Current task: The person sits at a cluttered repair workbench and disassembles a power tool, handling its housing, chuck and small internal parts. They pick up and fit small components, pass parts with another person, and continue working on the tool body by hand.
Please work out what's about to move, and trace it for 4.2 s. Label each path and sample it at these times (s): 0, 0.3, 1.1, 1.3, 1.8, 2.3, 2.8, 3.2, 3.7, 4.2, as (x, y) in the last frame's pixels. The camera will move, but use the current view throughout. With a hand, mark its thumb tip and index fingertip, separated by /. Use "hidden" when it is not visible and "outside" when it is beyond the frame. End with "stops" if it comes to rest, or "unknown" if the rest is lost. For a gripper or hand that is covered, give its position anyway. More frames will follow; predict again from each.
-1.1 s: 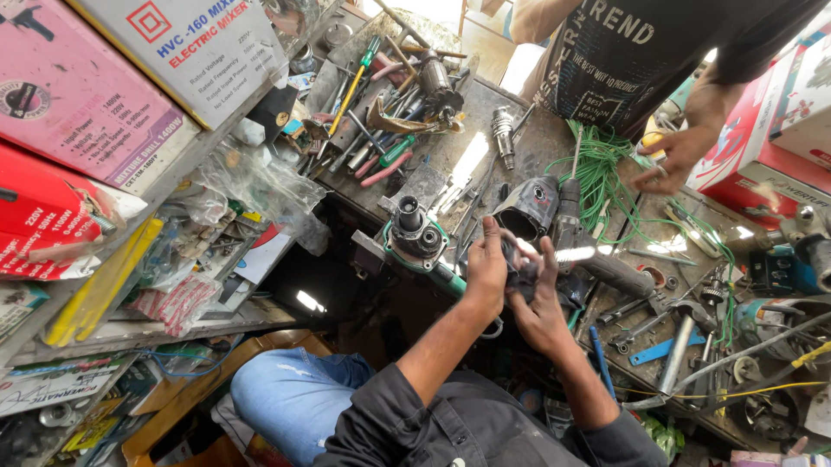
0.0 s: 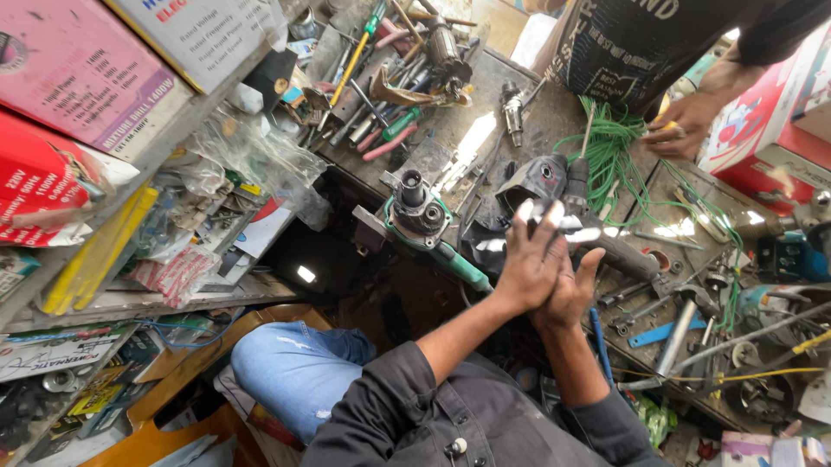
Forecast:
dark cloth rag: (535, 236) (533, 233) (561, 243) (555, 252) (537, 241) (525, 225) (525, 253) (515, 242) (534, 241) (523, 237)
left hand: (561, 242)/(550, 212) (525, 216)/(519, 224) (555, 253)/(554, 251) (557, 259)/(553, 261) (535, 215)/(532, 227) (507, 207)/(519, 209) (511, 192)/(518, 228) (500, 184)/(514, 219) (534, 209)/(554, 242) (499, 197)/(530, 237)
right hand: (601, 254)/(536, 221) (601, 275)/(520, 228) (614, 237)/(580, 198) (629, 226)/(597, 181) (566, 263)/(545, 217) (523, 260)/(539, 226) (492, 288)/(499, 252) (557, 250)/(527, 246) (510, 258)/(527, 227) (542, 259)/(535, 229)

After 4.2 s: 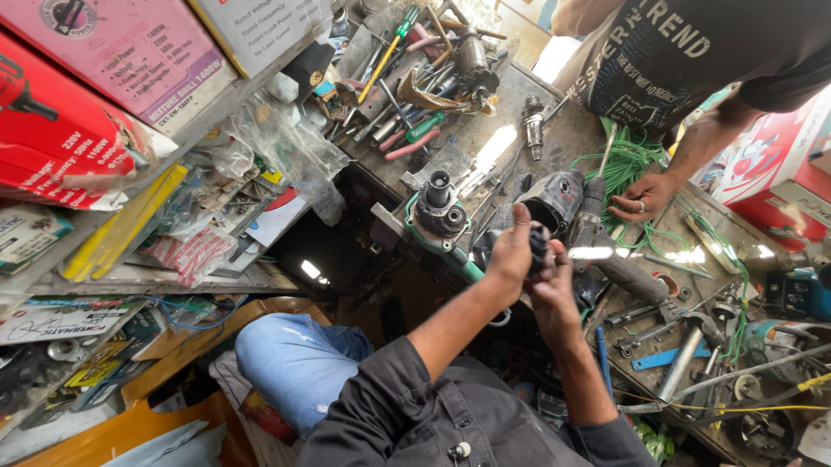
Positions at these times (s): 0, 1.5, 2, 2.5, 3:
dark cloth rag: (536, 249) (532, 283) (560, 273) (543, 282) (576, 236)
left hand: (517, 207)/(544, 249) (550, 313)/(578, 242) (520, 275)/(572, 238) (467, 223)/(521, 203) (553, 287)/(569, 257)
right hand: (553, 272)/(548, 242) (568, 262)/(558, 255) (568, 257)/(566, 252) (577, 290)/(555, 245) (603, 250)/(588, 225)

